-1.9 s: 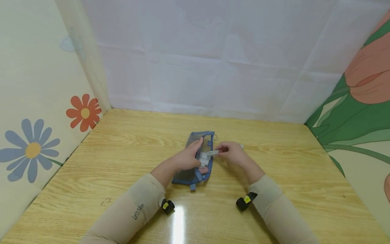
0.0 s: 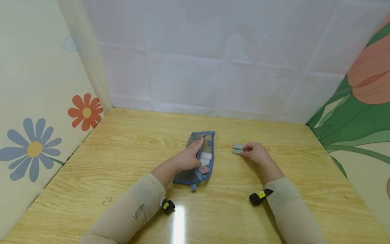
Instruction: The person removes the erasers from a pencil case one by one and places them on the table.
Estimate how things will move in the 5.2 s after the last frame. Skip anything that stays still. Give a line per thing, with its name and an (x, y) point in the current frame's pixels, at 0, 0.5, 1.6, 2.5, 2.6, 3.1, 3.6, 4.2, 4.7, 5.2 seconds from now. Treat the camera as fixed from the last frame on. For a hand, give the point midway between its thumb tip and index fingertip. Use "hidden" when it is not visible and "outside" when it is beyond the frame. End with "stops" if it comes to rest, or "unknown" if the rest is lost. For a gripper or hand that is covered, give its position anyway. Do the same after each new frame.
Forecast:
long white eraser: (206, 156) (206, 156) (206, 156) (206, 156) (206, 156) (206, 156) (206, 156) (207, 155) (210, 153) (219, 147)
right hand: (236, 152) (236, 149) (215, 152) (204, 155) (203, 155) (203, 157) (203, 157) (205, 155) (210, 154) (219, 148)

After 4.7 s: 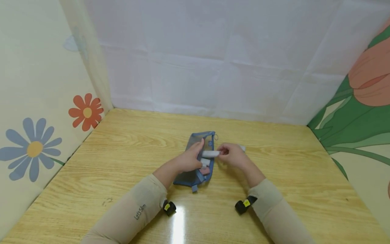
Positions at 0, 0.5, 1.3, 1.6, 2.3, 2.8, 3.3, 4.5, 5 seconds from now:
long white eraser: (211, 154) (220, 148) (238, 143) (243, 144) (248, 143) stops
right hand: (211, 154) (220, 149) (238, 146) (243, 146) (248, 145) (247, 145) (248, 146) (214, 151) (203, 160)

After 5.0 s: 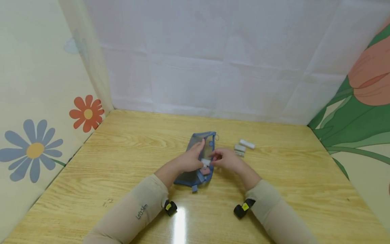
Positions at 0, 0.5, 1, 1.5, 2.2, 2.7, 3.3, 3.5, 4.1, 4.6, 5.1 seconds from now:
long white eraser: (206, 162) (206, 162) (207, 161) (210, 159) (226, 147) (247, 144) (252, 150) stops
right hand: (203, 161) (202, 163) (202, 163) (209, 160) (227, 150) (247, 146) (253, 153) (252, 154) stops

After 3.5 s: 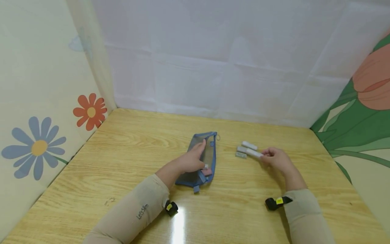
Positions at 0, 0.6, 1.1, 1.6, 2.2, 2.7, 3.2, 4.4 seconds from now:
right hand: (255, 156) (253, 157) (252, 157) (252, 156) (245, 148) (224, 152) (205, 163) (206, 164)

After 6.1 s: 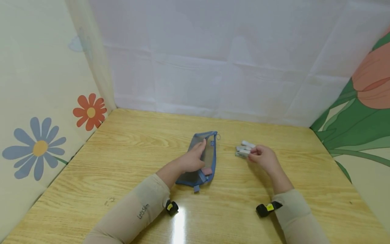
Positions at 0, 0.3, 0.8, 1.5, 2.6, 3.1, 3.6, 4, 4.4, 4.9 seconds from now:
pink eraser: (207, 171) (207, 171) (207, 171) (207, 171) (207, 171) (207, 171) (207, 171) (207, 171) (208, 169) (219, 159)
right hand: (243, 155) (244, 158) (245, 162) (245, 162) (230, 156) (211, 164) (203, 171) (204, 172) (206, 170) (216, 160)

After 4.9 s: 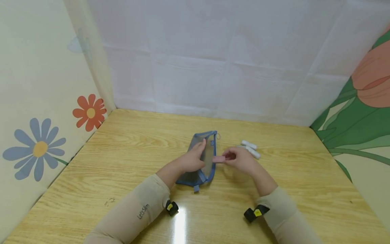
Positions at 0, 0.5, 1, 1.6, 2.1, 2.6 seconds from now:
pink eraser: (219, 159) (233, 153) (237, 157) (233, 159) stops
right hand: (216, 160) (230, 153) (233, 159) (228, 161) (231, 160) (236, 154)

